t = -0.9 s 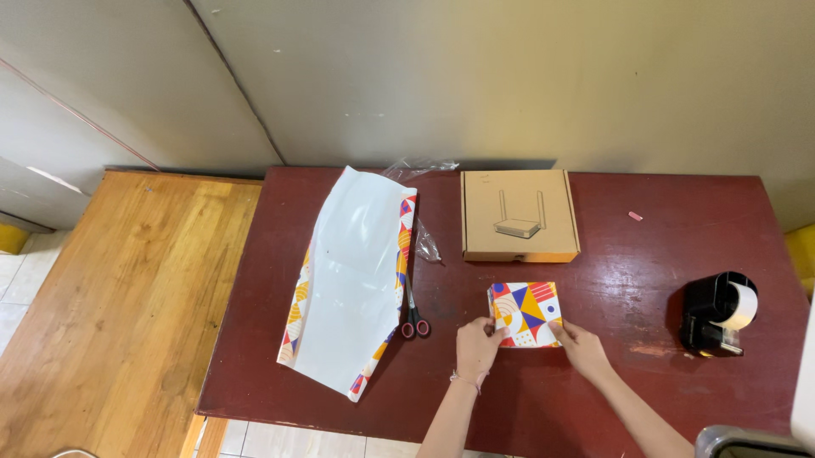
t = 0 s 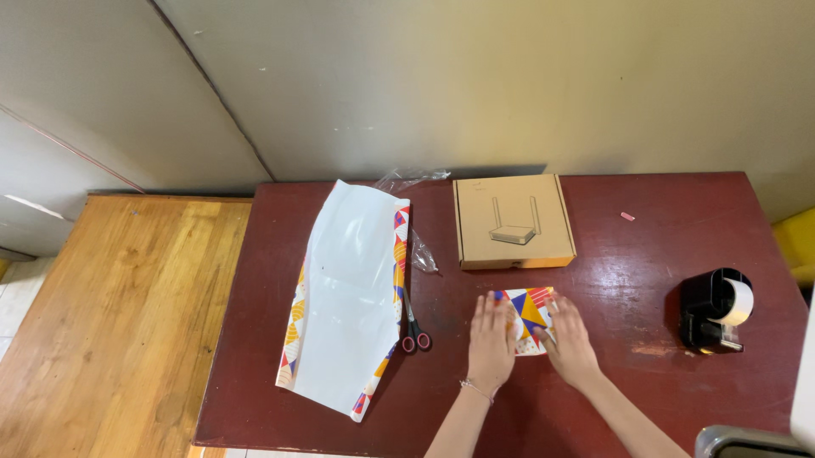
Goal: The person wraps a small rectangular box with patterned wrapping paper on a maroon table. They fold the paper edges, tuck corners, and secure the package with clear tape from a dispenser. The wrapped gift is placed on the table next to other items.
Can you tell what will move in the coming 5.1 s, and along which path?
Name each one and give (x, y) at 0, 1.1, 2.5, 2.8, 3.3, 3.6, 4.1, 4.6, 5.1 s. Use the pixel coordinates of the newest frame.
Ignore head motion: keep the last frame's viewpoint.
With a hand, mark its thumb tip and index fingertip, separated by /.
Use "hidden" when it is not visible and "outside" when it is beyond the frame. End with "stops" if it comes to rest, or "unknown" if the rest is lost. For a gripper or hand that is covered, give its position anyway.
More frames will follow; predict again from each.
small box wrapped in patterned paper: (526, 319) (528, 319) (568, 320) (543, 336) (547, 326) (543, 332) stops
left hand: (512, 325)/(502, 299) (521, 346)/(510, 311) (536, 333)/(523, 310) (520, 323)/(506, 306) (524, 342)/(499, 306) (522, 349)/(502, 314) (510, 342)/(503, 317) (520, 342)/(498, 313) (523, 343)/(500, 312)
right hand: (537, 330)/(551, 299) (546, 336)/(560, 300) (589, 319)/(600, 296) (575, 332)/(569, 317) (551, 344)/(560, 320) (551, 345)/(558, 319) (570, 335)/(566, 319) (562, 332)/(576, 312) (557, 332)/(573, 308)

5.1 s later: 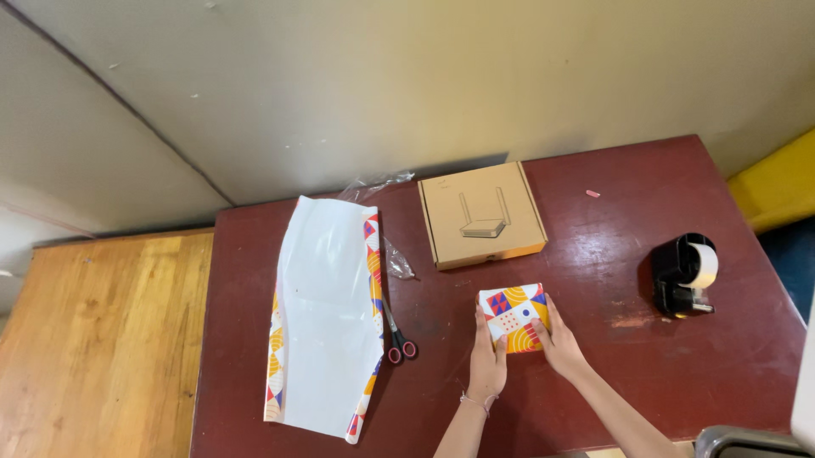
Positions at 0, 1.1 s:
small box wrapped in patterned paper: (516, 318) (568, 330)
left hand: (501, 334)/(476, 306) (615, 361)/(597, 315)
right hand: (534, 319)/(548, 293) (611, 383)/(635, 354)

